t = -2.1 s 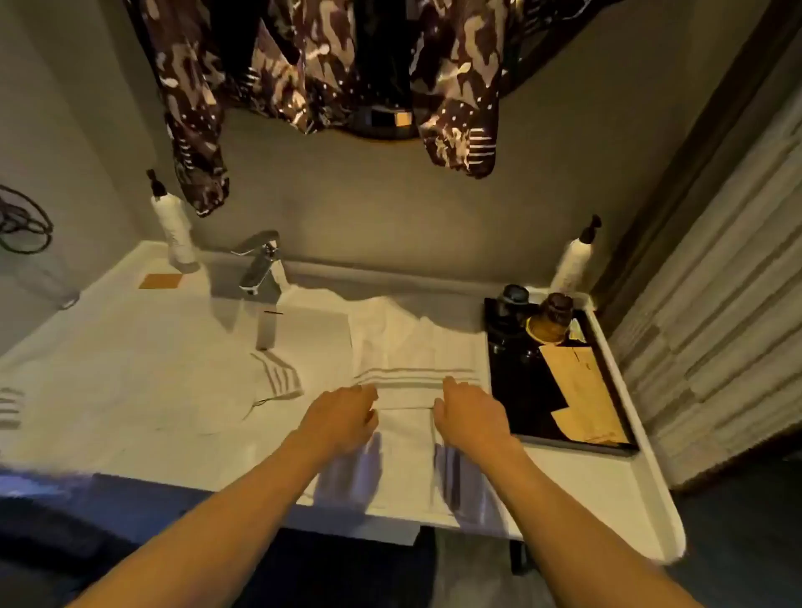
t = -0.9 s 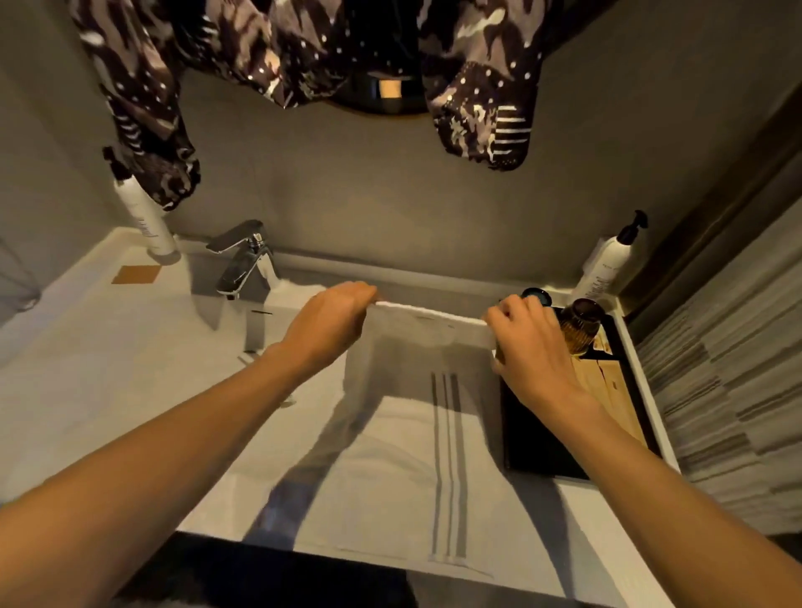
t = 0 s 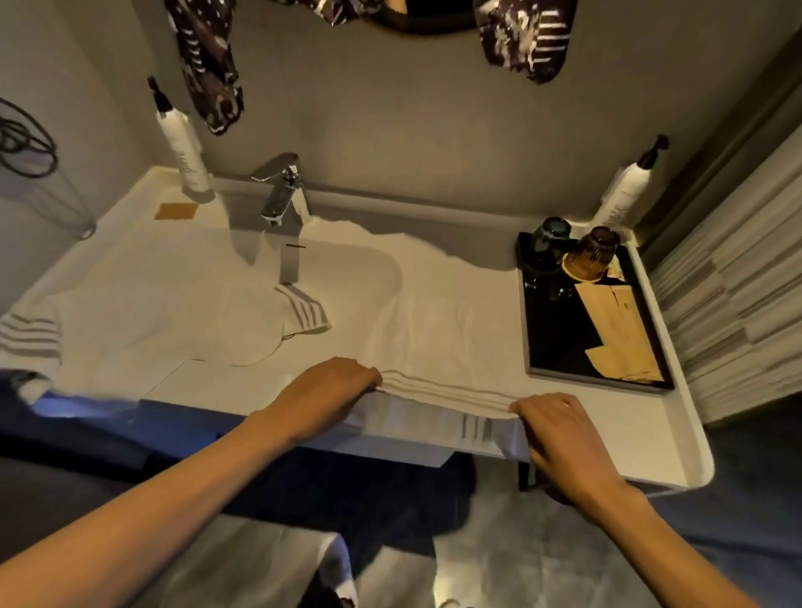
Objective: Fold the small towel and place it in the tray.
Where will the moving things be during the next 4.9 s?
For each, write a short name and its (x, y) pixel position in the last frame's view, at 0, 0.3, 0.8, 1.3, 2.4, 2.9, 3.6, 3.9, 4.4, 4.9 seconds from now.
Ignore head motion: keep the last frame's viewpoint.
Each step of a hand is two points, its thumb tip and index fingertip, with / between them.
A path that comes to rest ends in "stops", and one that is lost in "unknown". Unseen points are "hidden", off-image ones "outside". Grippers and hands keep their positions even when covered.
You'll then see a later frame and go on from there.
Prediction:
small white towel with grey stripes: (445, 351) (457, 410) (448, 371) (447, 394) (444, 376) (449, 381) (445, 383) (446, 384) (451, 388) (452, 385)
left hand: (358, 400)/(372, 387) (356, 462)/(367, 457) (370, 356)/(371, 358) (375, 375)/(381, 355) (432, 377)/(431, 350) (388, 378)/(382, 362) (371, 386)/(358, 381) (369, 384)/(355, 371) (346, 395)/(340, 383) (375, 393)/(360, 377)
right hand: (525, 450)/(514, 423) (535, 485)/(522, 479) (535, 376)/(537, 395) (532, 376)/(528, 377) (457, 371)/(460, 348) (517, 388)/(528, 374) (515, 402)/(521, 407) (518, 404)/(524, 416) (534, 415)/(554, 429) (528, 414)/(532, 421)

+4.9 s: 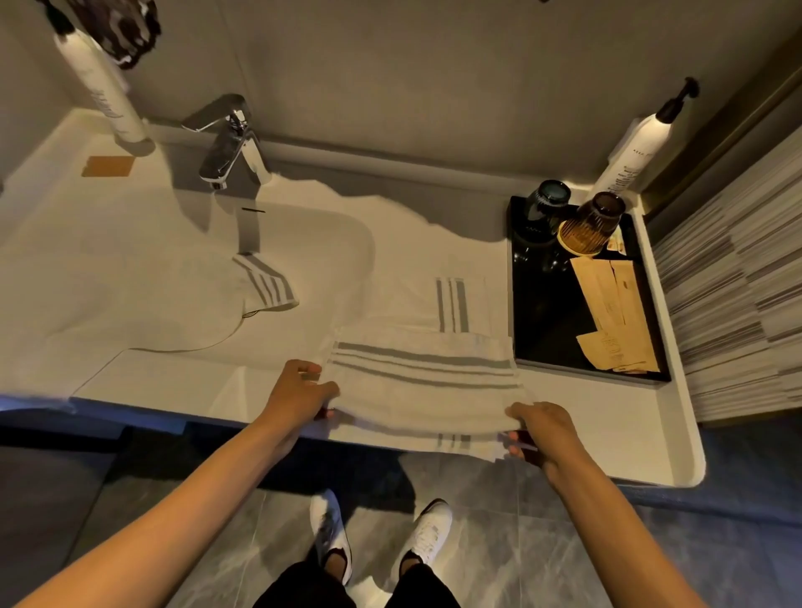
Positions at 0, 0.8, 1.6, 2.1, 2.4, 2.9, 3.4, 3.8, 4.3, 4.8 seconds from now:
small white towel with grey stripes: (424, 382) (417, 401) (418, 375) (419, 374) (417, 376) (421, 369) (432, 373) (452, 373) (427, 364) (408, 363)
left hand: (337, 391)/(321, 372) (317, 398)/(328, 388) (324, 353)/(318, 361) (417, 377)/(409, 342) (396, 382)/(389, 342) (408, 432)/(429, 394) (423, 402)/(435, 361) (425, 396)/(426, 386) (356, 345)/(374, 355) (398, 394)/(411, 369)
right hand: (507, 413)/(511, 421) (511, 430)/(497, 412) (505, 378)/(513, 394) (432, 367)/(435, 340) (447, 374)/(456, 341) (477, 385)/(498, 363) (502, 389)/(509, 380) (535, 358)/(561, 353) (371, 367)/(386, 341) (412, 378)/(402, 355)

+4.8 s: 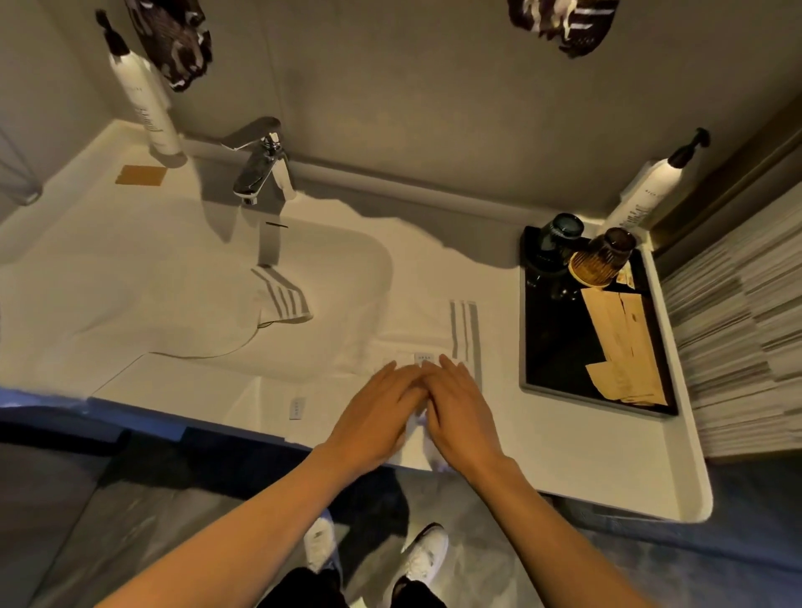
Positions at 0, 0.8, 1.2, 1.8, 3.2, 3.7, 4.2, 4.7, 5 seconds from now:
small white towel with grey stripes: (424, 382) (427, 386) (433, 389) (412, 380) (534, 333) (573, 282) (572, 280) (564, 270) (556, 272)
left hand: (412, 412)/(426, 388) (403, 377)/(380, 368) (419, 382)/(394, 384) (393, 411)/(391, 413) (533, 348)/(527, 322) (568, 294)/(562, 275) (565, 289)/(568, 263) (568, 306)/(567, 286) (539, 310)/(545, 279)
right hand: (427, 398)/(417, 374) (459, 380)/(484, 374) (453, 380)/(478, 375) (416, 385)/(417, 375) (531, 355)/(543, 329) (570, 302)/(579, 267) (566, 298)/(578, 268) (575, 285)/(575, 274) (557, 286)/(563, 271)

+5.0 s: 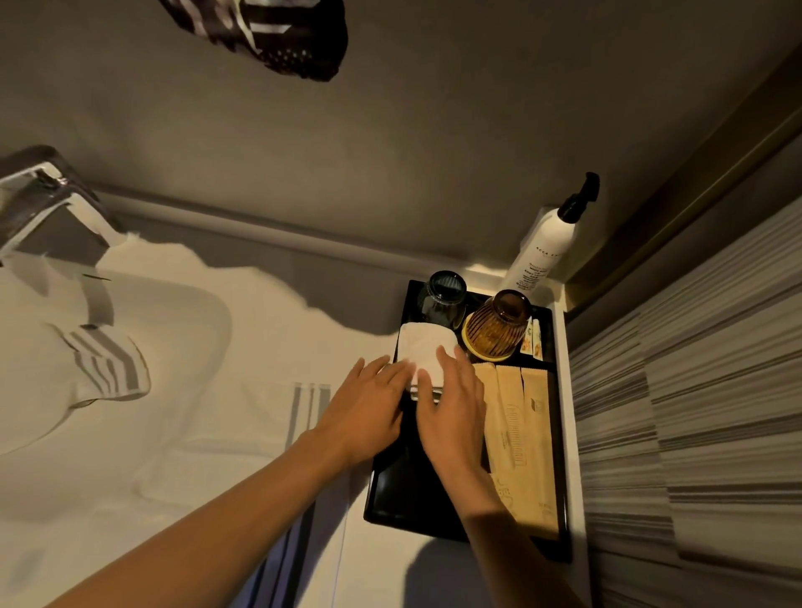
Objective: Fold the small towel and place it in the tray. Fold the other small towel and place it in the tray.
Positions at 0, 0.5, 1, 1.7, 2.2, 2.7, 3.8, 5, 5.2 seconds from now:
small white towel with grey stripes: (426, 351) (452, 364) (446, 368) (449, 374) stops
small white towel with grey stripes: (200, 470) (200, 470) (200, 470) (194, 505) (201, 501) (192, 564) (204, 503) (234, 574) (236, 569)
left hand: (398, 405)/(412, 360) (385, 396)/(404, 375) (364, 404)/(377, 401) (116, 529)/(130, 522) outside/(124, 607) outside (56, 478)/(58, 463) outside outside/(86, 602)
right hand: (424, 372)/(439, 347) (491, 364)/(499, 349) (472, 362)/(500, 375) (233, 516)/(235, 526) outside outside (276, 446)/(287, 463) outside outside

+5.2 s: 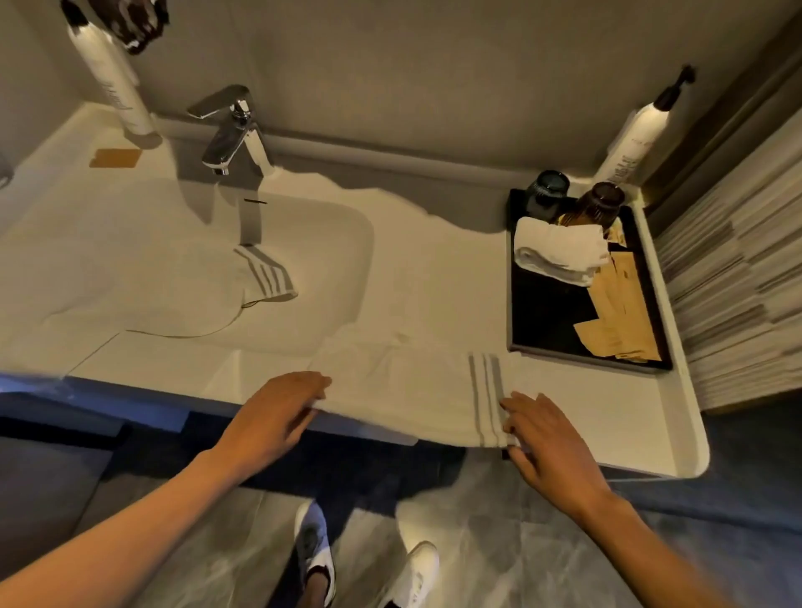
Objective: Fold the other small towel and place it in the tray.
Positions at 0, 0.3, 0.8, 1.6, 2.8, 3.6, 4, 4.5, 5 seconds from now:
small white towel with grey stripes: (411, 392) (419, 373) (430, 368) (407, 366) (391, 356) (395, 356) (423, 371) (372, 350) (382, 365)
left hand: (321, 418)/(328, 395) (326, 344)/(324, 351) (372, 330)/(370, 314) (339, 345)/(326, 318) (340, 315)/(344, 336) (353, 349)/(357, 318) (398, 401)/(404, 378) (347, 363)/(363, 361) (371, 348)/(357, 374)
right hand: (509, 447)/(502, 423) (523, 387)/(521, 390) (519, 373)/(532, 368) (486, 377)/(495, 351) (338, 348)/(336, 348) (423, 356)/(462, 355) (453, 361)/(474, 360) (370, 359)/(385, 341) (381, 356)/(401, 358)

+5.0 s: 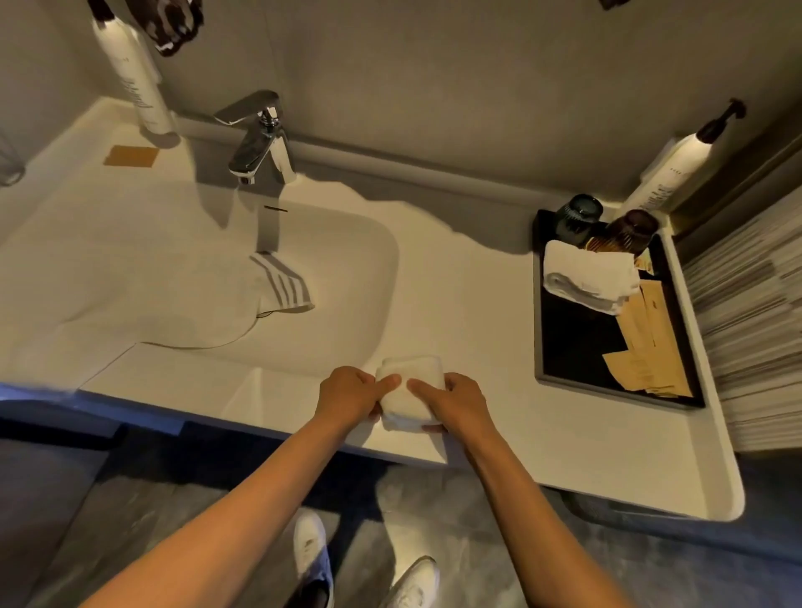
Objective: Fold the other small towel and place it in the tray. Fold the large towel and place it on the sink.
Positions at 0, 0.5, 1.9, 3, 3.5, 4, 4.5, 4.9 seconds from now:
small white towel with grey stripes: (410, 392) (465, 350) (635, 288) (617, 311) (620, 307) (621, 309) (643, 301) hidden
left hand: (400, 374)/(384, 400) (454, 387)/(444, 347) (623, 272)/(602, 287) (575, 303)/(554, 279) (575, 300)/(573, 300) (588, 323)/(575, 320) (515, 306)/(514, 299) (166, 345)/(173, 340)
right hand: (411, 383)/(428, 385) (468, 384)/(474, 340) (625, 296)/(608, 284) (614, 315)/(628, 314) (627, 303)/(644, 310) (635, 299)/(653, 303) (538, 277)/(522, 272) (318, 312)/(310, 320)

